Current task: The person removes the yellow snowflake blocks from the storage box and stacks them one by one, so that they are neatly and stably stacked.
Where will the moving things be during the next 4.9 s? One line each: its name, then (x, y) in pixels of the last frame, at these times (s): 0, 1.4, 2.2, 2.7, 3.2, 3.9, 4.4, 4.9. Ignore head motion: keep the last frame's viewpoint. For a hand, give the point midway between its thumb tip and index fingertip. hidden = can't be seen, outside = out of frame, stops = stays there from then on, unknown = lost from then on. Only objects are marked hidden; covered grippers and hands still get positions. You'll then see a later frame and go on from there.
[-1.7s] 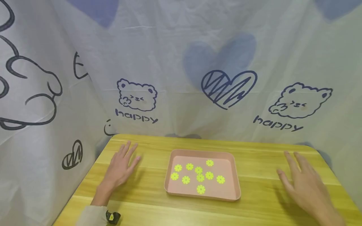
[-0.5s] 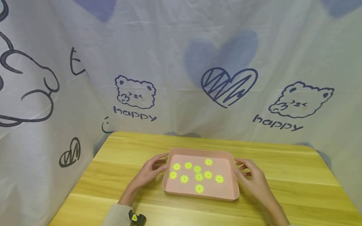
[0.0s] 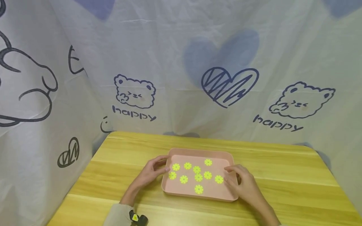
yellow snowflake block: (219, 180) (224, 175) (239, 166) (242, 165) (244, 165) (244, 167) stops
right hand: (221, 170) (221, 170) (235, 162) (237, 161) (239, 162) (239, 164) (239, 167) (240, 167)

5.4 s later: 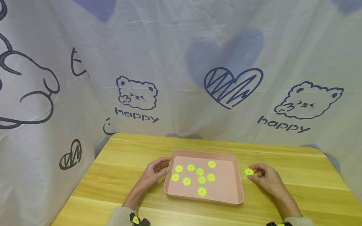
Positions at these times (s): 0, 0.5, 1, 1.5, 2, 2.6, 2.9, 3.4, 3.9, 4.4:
yellow snowflake block: (212, 178) (212, 178) (212, 178) (212, 178) (212, 178) (212, 178) (212, 178) (211, 178) (215, 173) (222, 168)
right hand: (244, 169) (244, 170) (246, 167) (241, 161) (221, 167) (211, 173) (208, 174) (209, 173) (212, 168) (219, 165)

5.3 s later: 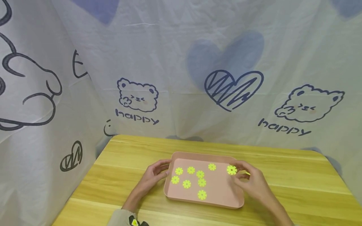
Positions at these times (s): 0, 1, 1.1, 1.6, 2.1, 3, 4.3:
yellow snowflake block: (232, 170) (251, 169) (252, 169) (254, 172) (251, 174) stops
right hand: (228, 168) (245, 166) (246, 166) (248, 168) (245, 170) stops

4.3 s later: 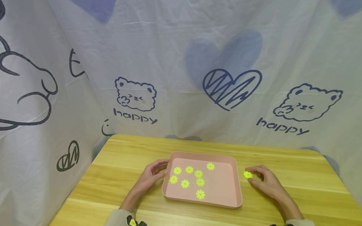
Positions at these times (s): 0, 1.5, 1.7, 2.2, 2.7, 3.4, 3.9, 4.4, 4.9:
yellow snowflake block: (200, 195) (200, 195) (200, 195) (200, 195) (200, 195) (200, 195) (200, 195) (204, 188) (212, 182)
right hand: (242, 171) (242, 171) (243, 169) (240, 162) (223, 169) (200, 188) (197, 191) (203, 183) (209, 176)

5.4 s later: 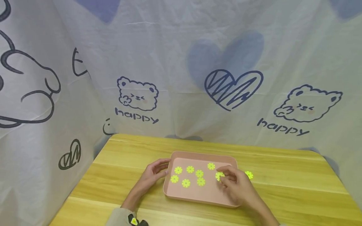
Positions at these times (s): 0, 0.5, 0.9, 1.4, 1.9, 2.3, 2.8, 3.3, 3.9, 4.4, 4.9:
yellow snowflake block: (219, 176) (227, 170) (231, 168) (238, 165) (241, 166) (241, 164) (249, 165) (251, 168) (250, 172) stops
right hand: (215, 171) (222, 166) (226, 166) (233, 163) (236, 164) (236, 162) (244, 162) (246, 165) (245, 168) stops

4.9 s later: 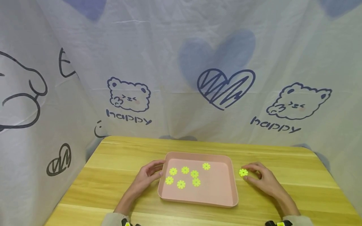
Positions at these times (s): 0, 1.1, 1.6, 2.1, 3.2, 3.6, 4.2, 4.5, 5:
right hand: (238, 169) (238, 169) (238, 169) (238, 169) (242, 160) (232, 161) (209, 163) (205, 163) (201, 166)

